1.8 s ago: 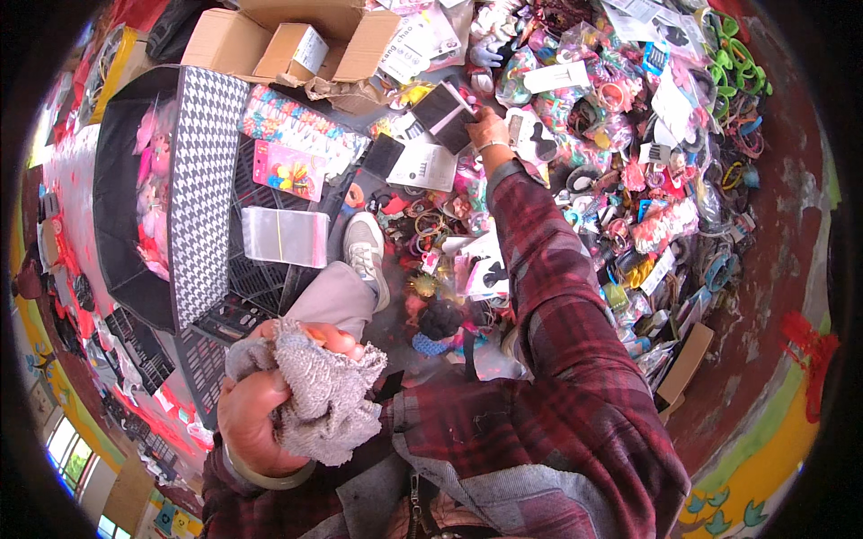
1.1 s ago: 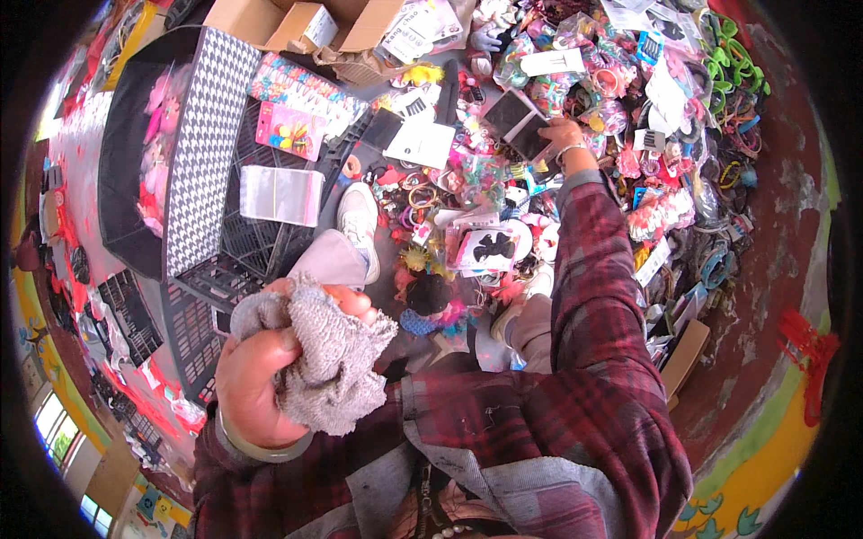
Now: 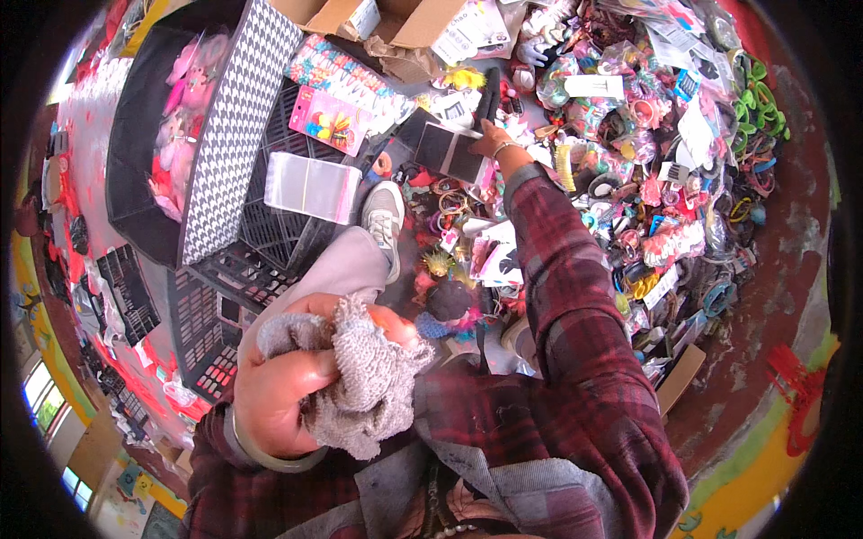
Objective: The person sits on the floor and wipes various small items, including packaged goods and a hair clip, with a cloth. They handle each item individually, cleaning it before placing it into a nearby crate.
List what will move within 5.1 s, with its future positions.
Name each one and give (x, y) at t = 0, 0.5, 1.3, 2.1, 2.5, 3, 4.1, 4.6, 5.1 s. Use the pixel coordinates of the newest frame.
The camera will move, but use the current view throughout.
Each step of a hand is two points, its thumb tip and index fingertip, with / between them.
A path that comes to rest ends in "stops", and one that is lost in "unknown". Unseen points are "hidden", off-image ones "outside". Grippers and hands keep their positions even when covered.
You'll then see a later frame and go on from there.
grey cloth: (361, 377) (366, 401) (339, 448) (306, 408) (305, 376) (316, 418) (425, 447) (419, 360) hidden
packet of two black rectangular pads: (450, 152) (466, 147) (502, 305) stops
loose black rectangular pad: (411, 128) hidden hidden (465, 137) (436, 124) hidden hidden (550, 280) (559, 247)
blue card of hair pins: hidden hidden hidden hidden hidden (440, 142) (569, 394) (453, 353) (469, 150)
left hand: (333, 363)/(374, 320) (336, 387)/(384, 347) (303, 451)/(316, 393) (277, 403)/(284, 361) (265, 377)/(287, 337) (288, 408)/(303, 371) (453, 415)/(477, 401) (439, 326)/(433, 327) (405, 140)/(403, 137)
right hand: (470, 149)/(477, 135) (490, 149)/(498, 134) (526, 252)/(526, 237) (464, 146)/(471, 131) (454, 130)/(453, 124) (467, 163)/(461, 149) (604, 371)/(600, 390) (576, 288)/(573, 276) (583, 251)/(577, 243)

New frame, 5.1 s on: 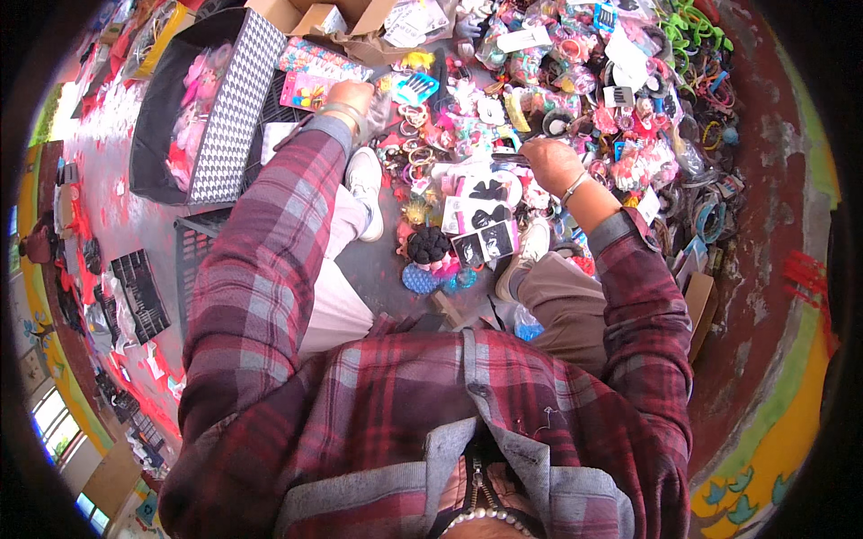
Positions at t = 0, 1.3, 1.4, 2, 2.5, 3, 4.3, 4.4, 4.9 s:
grey cloth: hidden (286, 156) (289, 154) (304, 151) (388, 138) (515, 171) (539, 209) (543, 208) (580, 231)
packet of two black rectangular pads: (484, 245) (484, 245) (485, 241) (495, 192) (493, 217) stops
left hand: (369, 97)/(368, 97) (238, 116)/(265, 100) (240, 115)/(268, 99) (255, 109)/(287, 90) (333, 89)/(369, 85) (417, 107)/(465, 116) (598, 194)/(585, 153) (636, 207)/(621, 160) (611, 262)/(631, 234)
right hand: (535, 161)/(529, 157) (481, 293)/(470, 289) (484, 281)/(465, 273) (471, 228)/(457, 211) (454, 140)/(448, 102) (609, 167)/(607, 163) (582, 176)/(586, 164) (582, 176)/(598, 164) (603, 202)/(600, 192)

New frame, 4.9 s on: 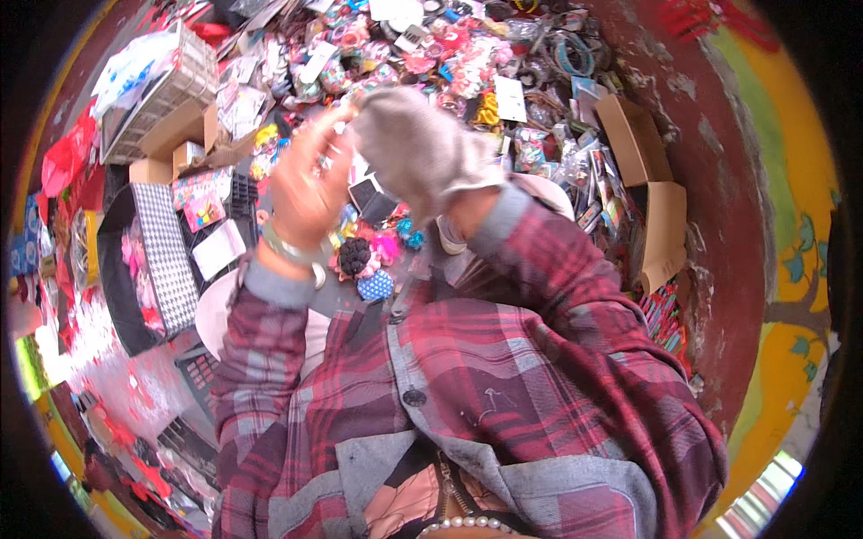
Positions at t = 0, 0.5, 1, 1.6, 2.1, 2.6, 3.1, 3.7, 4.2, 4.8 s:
grey cloth: (421, 148) (533, 126) (517, 127) (425, 125) (279, 104) (300, 159) (244, 126) (336, 132) (318, 132) (319, 157)
packet of two black rectangular pads: (374, 199) (381, 200) (361, 188) (312, 115) (249, 172) (241, 166) (233, 159) (224, 151) (245, 141) (239, 140)
left hand: (347, 135)/(351, 108) (352, 204)/(343, 206) (344, 182)/(339, 185) (283, 140)/(309, 99) (234, 113)/(281, 81) (240, 134)/(274, 105) (229, 159)/(251, 120) (220, 143)/(242, 124) (252, 143)/(253, 118) (242, 134)/(246, 114)
right hand: (411, 113)/(413, 110) (507, 90)/(503, 89) (500, 79)/(496, 75) (358, 88)/(376, 49) (284, 176)/(278, 128) (278, 107)/(283, 71) (250, 190)/(233, 153) (346, 62)/(317, 72) (311, 80)/(298, 69) (290, 118)/(285, 118)

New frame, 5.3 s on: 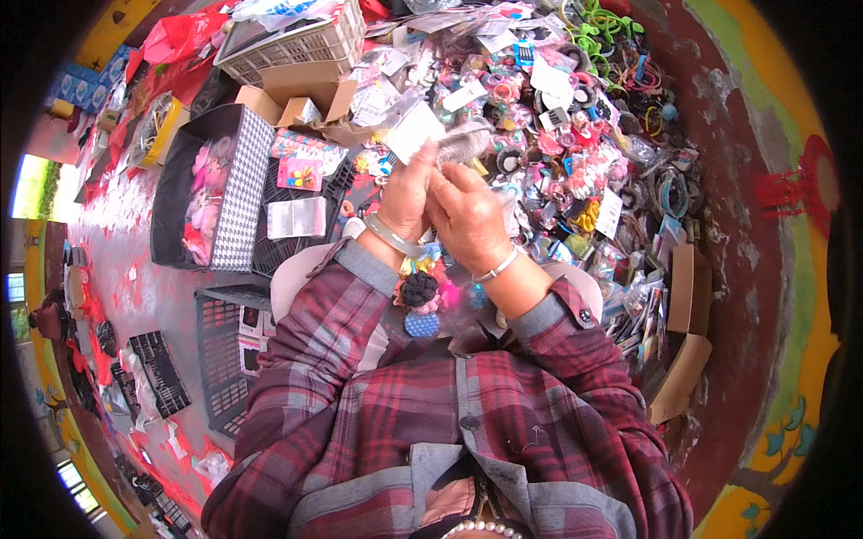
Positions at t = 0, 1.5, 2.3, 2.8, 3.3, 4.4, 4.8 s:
grey cloth: (462, 143) (509, 180) (507, 171) (395, 184) (490, 177) (471, 170) (480, 175)
packet of two black rectangular pads: (415, 135) (440, 184) (424, 184) (423, 144) (434, 179) (428, 186) (426, 180)
left hand: (428, 139)/(437, 130) (420, 159)/(447, 136) (400, 161)/(428, 140) (376, 147)/(412, 139) (404, 153)/(434, 142) (403, 146)/(440, 135) (400, 154)/(427, 146)
right hand: (431, 195)/(428, 173) (548, 134)/(527, 134) (547, 134)/(529, 129) (409, 204)/(405, 162) (513, 137)/(493, 136) (474, 145)/(472, 129) (491, 136)/(469, 129)

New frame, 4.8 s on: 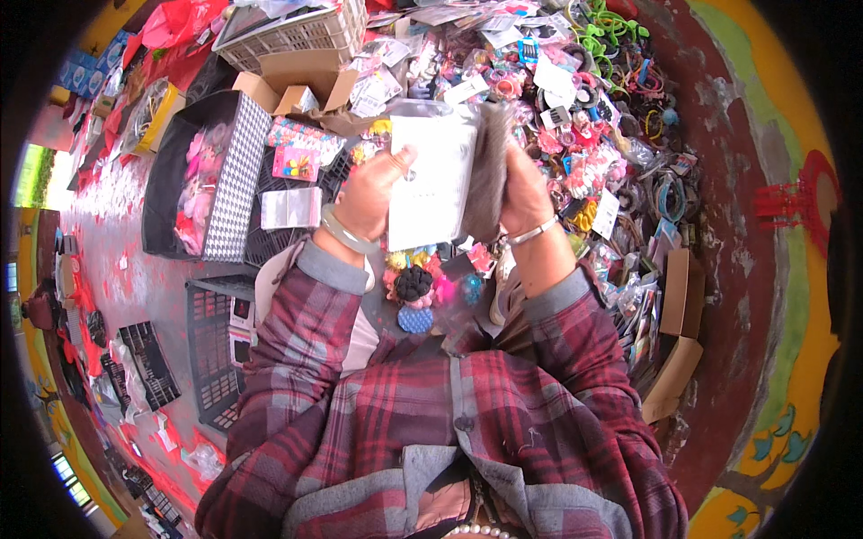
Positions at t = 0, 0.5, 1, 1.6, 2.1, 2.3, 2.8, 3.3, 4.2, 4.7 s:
grey cloth: (485, 172) (488, 186) (485, 188) (528, 153) (489, 147) (497, 181) (506, 233) (488, 228) (500, 228) (514, 219)
packet of two black rectangular pads: (431, 175) (450, 178) (445, 177) (424, 167) (440, 193) (414, 139) (446, 179) (417, 152) (457, 205) (271, 170)
left hand: (406, 147)/(433, 140) (449, 170)/(460, 167) (444, 168)/(454, 166) (416, 161)/(423, 158) (444, 182)/(460, 165) (399, 148)/(407, 119) (427, 197)/(463, 184) (390, 143)/(412, 135) (449, 207)/(464, 175) (219, 200)/(230, 187)
right hand: (499, 133)/(476, 124) (503, 137)/(497, 129) (490, 144)/(491, 133) (570, 127)/(552, 115) (485, 145)/(488, 136) (511, 146)/(494, 139) (507, 173)/(496, 167) (470, 184)/(460, 183) (491, 144)/(490, 141) (510, 160)/(502, 157)

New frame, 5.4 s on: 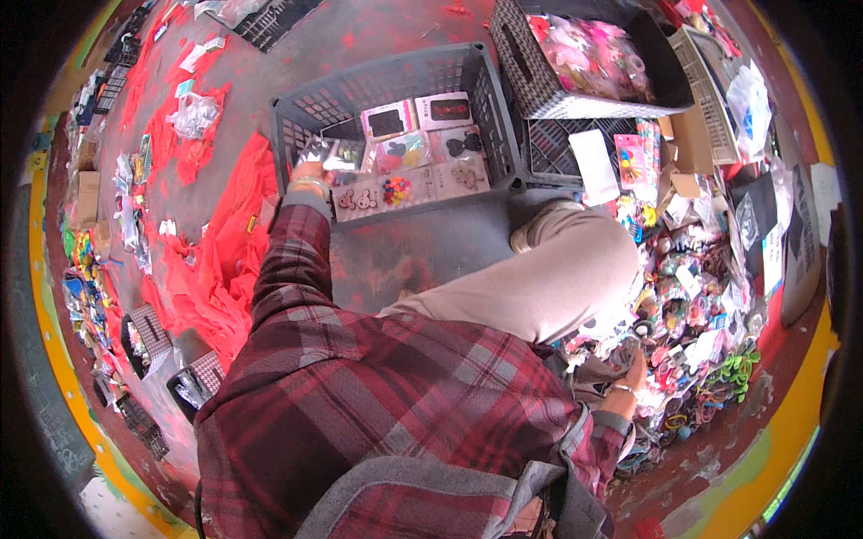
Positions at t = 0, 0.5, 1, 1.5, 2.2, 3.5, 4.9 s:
grey cloth: (597, 377) (595, 373) (598, 380) (592, 386) (587, 383) (668, 413) (705, 418)
white packet with black bow clip: (641, 346) (641, 346) (641, 346) (641, 346) (641, 346) (641, 346) (691, 375)
left hand: (316, 158)/(319, 154) (334, 151)/(334, 157) (341, 179)/(336, 181) (341, 179)/(338, 179) (382, 170)/(381, 144) (673, 309)/(675, 309) (692, 357)/(699, 360)
right hand: (636, 348)/(631, 343) (620, 357)/(615, 353) (618, 351)/(612, 351) (612, 355)/(609, 352) (610, 352)/(602, 354) (698, 439)/(699, 425) (710, 434)/(721, 426)

